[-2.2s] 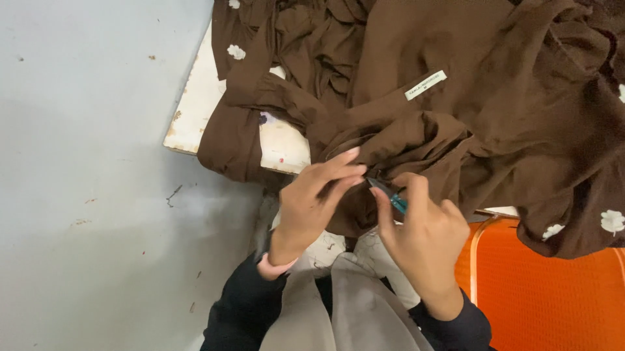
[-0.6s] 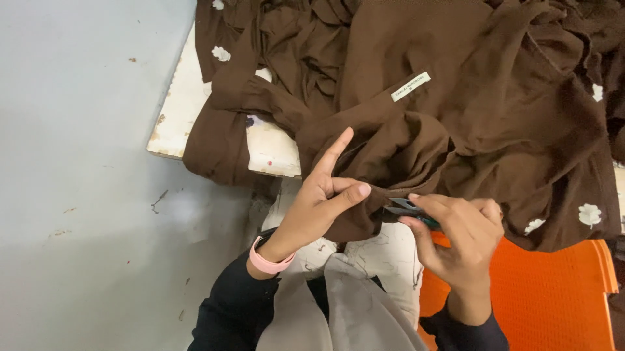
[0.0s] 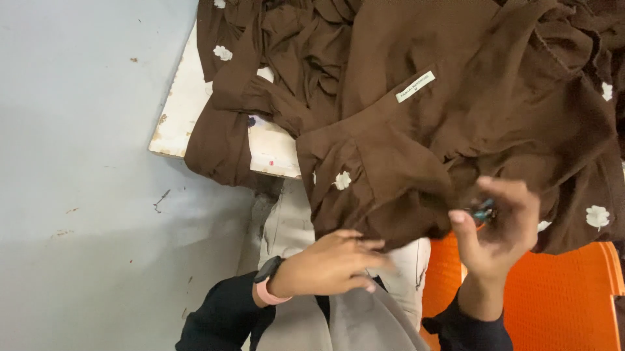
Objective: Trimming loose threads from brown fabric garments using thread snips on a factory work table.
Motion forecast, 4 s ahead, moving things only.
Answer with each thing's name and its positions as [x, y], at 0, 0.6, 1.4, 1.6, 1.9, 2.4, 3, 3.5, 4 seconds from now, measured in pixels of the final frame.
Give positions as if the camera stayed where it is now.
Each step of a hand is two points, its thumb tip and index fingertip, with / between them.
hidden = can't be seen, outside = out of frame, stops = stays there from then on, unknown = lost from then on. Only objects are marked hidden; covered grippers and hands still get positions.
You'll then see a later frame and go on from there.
teal and black thread snips: [482, 212] [426, 174] [489, 243] [460, 218] [433, 194] [415, 265] [418, 218] [449, 253] [399, 210]
brown garment with white embroidered flowers: [459, 117] [468, 119] [467, 122] [470, 126] [468, 123] [461, 124] [457, 128] [462, 130] [467, 132]
left hand: [377, 283]/[392, 270] [333, 166]/[321, 144] [332, 174]/[335, 170] [340, 187]/[340, 185] [364, 201]/[362, 185] [370, 206]/[366, 187] [372, 212]/[370, 192] [371, 208]/[371, 175] [372, 209]/[372, 174]
right hand: [455, 207]/[482, 187] [399, 173]/[400, 157] [461, 216]/[449, 221] [430, 198]/[442, 181] [395, 176]/[403, 163] [376, 255]/[380, 226] [397, 217]/[412, 197] [410, 237]/[413, 229] [399, 212]/[401, 206]

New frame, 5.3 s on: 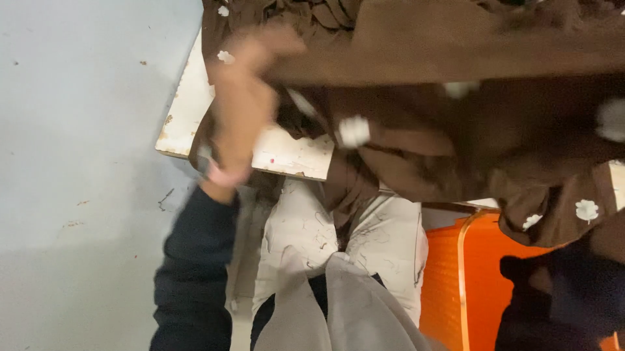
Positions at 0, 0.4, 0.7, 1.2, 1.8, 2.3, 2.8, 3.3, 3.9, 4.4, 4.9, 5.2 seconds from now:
teal and black thread snips: hidden [419, 210] [408, 230] [428, 215] [417, 206] [384, 210] [368, 215] [373, 216] [373, 219] [372, 217] [448, 148] [472, 179]
brown garment with white embroidered flowers: [449, 107] [439, 109] [435, 117] [433, 120] [431, 120] [418, 122] [413, 124] [414, 125] [414, 125] [414, 126] [419, 115] [418, 122]
left hand: [269, 97]/[297, 56] [211, 84]/[198, 36] [345, 210]/[350, 207] [388, 216]/[389, 208] [387, 213]/[356, 223] [372, 219]/[355, 232] [372, 224]/[334, 232] [374, 226]/[335, 237] [377, 229]/[336, 237] [374, 228]/[332, 234] [360, 241]/[345, 244] [366, 247]/[355, 247]
right hand: [537, 176]/[523, 198] [437, 187]/[426, 184] [412, 199]/[410, 207] [404, 223]/[421, 201] [417, 204]/[420, 199] [390, 211]/[394, 199] [389, 206]/[380, 201] [392, 209]/[385, 204] [396, 206]/[387, 208] [396, 207]/[387, 208] [460, 131]/[440, 132] [483, 167]/[473, 169]

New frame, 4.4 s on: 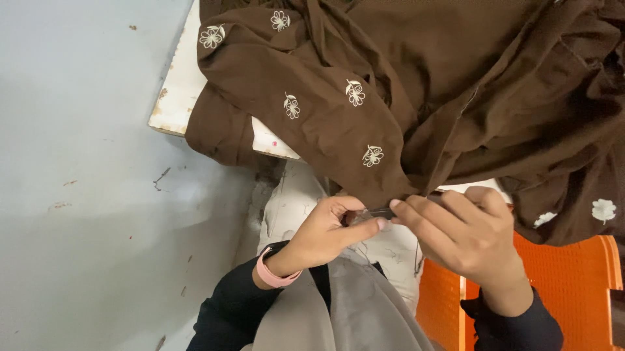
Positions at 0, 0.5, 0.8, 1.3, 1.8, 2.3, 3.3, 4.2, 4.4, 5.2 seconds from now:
teal and black thread snips: [385, 212] [470, 138] [490, 173] [490, 184] [460, 246] [462, 263] [420, 266] [591, 285] hidden hidden
brown garment with white embroidered flowers: [439, 112] [442, 99] [437, 106] [441, 110] [441, 98] [437, 116] [445, 115] [469, 129] [482, 142] [497, 125]
left hand: [386, 222]/[340, 227] [367, 233]/[351, 235] [372, 238]/[360, 238] [385, 239]/[385, 232] [418, 237]/[414, 226] [399, 218]/[390, 220] [377, 224]/[337, 220] [358, 171]/[357, 161] [252, 160]/[269, 120] [321, 115]/[321, 97]
right hand: [413, 202]/[402, 203] [485, 120]/[463, 120] [504, 160]/[493, 161] [498, 163]/[493, 171] [453, 222]/[458, 221] [471, 231]/[458, 228] [395, 245]/[415, 225] [596, 247]/[596, 250] unknown

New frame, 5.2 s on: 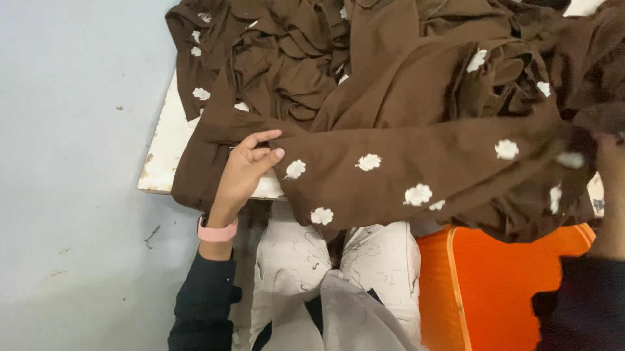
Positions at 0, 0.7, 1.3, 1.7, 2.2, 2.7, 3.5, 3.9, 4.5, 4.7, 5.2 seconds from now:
teal and black thread snips: hidden [373, 210] [362, 206] [370, 209] [369, 206] [361, 212] [365, 208] [427, 182] [416, 168] [418, 170] [383, 199]
brown garment with white embroidered flowers: [444, 137] [436, 138] [431, 135] [427, 133] [425, 133] [424, 134] [425, 136] [417, 143] [425, 141] [429, 137] [420, 135]
left hand: [282, 149]/[282, 135] [326, 191]/[312, 177] [336, 203]/[323, 163] [327, 199]/[324, 203] [331, 200]/[321, 192] [320, 197]/[305, 165] [328, 210]/[308, 172] [240, 166]/[228, 160] [347, 178]/[330, 160] [344, 184]/[329, 168] [344, 191]/[341, 155]
right hand: [598, 131]/[603, 144] [359, 214]/[371, 200] [357, 205]/[360, 202] [356, 213]/[362, 202] [356, 207]/[360, 201] [350, 210]/[357, 206] [355, 208]/[362, 205] [413, 175]/[430, 165] [401, 167]/[422, 150] [401, 167]/[423, 150] [364, 179]/[358, 186]

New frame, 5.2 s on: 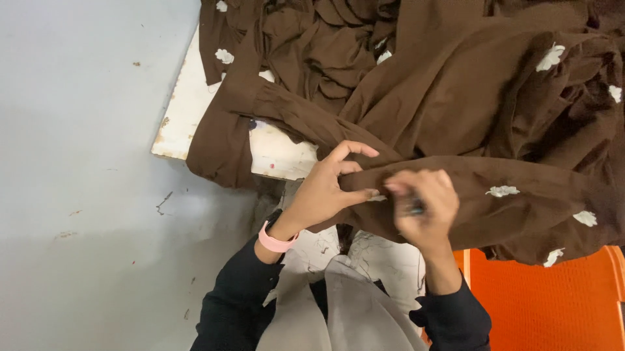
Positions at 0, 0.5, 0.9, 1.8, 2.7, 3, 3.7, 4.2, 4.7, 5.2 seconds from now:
teal and black thread snips: [415, 205] [426, 203] [462, 196] [489, 205] [430, 203] [425, 204] [601, 236] [587, 229] [515, 197] [481, 236]
brown garment with white embroidered flowers: [474, 141] [475, 145] [476, 144] [473, 143] [484, 145] [485, 146] [479, 147] [478, 143] [484, 146] [495, 146]
left hand: [374, 191]/[375, 150] [369, 198]/[374, 153] [372, 199]/[377, 155] [349, 180]/[353, 154] [394, 185]/[402, 149] [397, 191]/[406, 153] [366, 171]/[373, 142] [290, 141]/[292, 145] [413, 202]/[407, 149] [423, 210]/[414, 190]
right hand: [396, 179]/[388, 186] [413, 175]/[406, 181] [449, 173]/[446, 181] [467, 187]/[478, 178] [420, 204]/[426, 195] [418, 204]/[422, 195] [593, 217]/[605, 192] [558, 197]/[567, 195] [480, 173]/[486, 192] [449, 202]/[465, 184]

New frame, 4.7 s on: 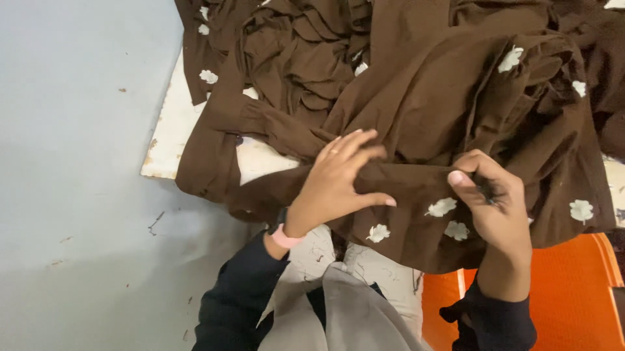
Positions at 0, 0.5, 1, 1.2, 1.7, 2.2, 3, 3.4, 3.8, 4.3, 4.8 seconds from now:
teal and black thread snips: [487, 192] [460, 232] [470, 231] [445, 209] [426, 216] [418, 222] [458, 215] [417, 235] [468, 266] [413, 221] [407, 220]
left hand: [394, 205]/[385, 154] [403, 211]/[393, 193] [392, 214]/[378, 178] [396, 218]/[385, 187] [396, 226]/[388, 202] [397, 232]/[380, 212] [386, 226]/[374, 211] [393, 230]/[376, 224] [379, 228]/[374, 190] [377, 226]/[366, 209] [381, 229]/[370, 211]
right hand: [453, 172]/[461, 190] [428, 202]/[441, 183] [430, 229]/[466, 202] [440, 205]/[448, 201] [434, 210]/[439, 212] [424, 220]/[431, 216] [470, 210]/[452, 203] [414, 212]/[409, 209] [440, 247]/[438, 242] [425, 218]/[423, 213] [436, 220]/[417, 214]

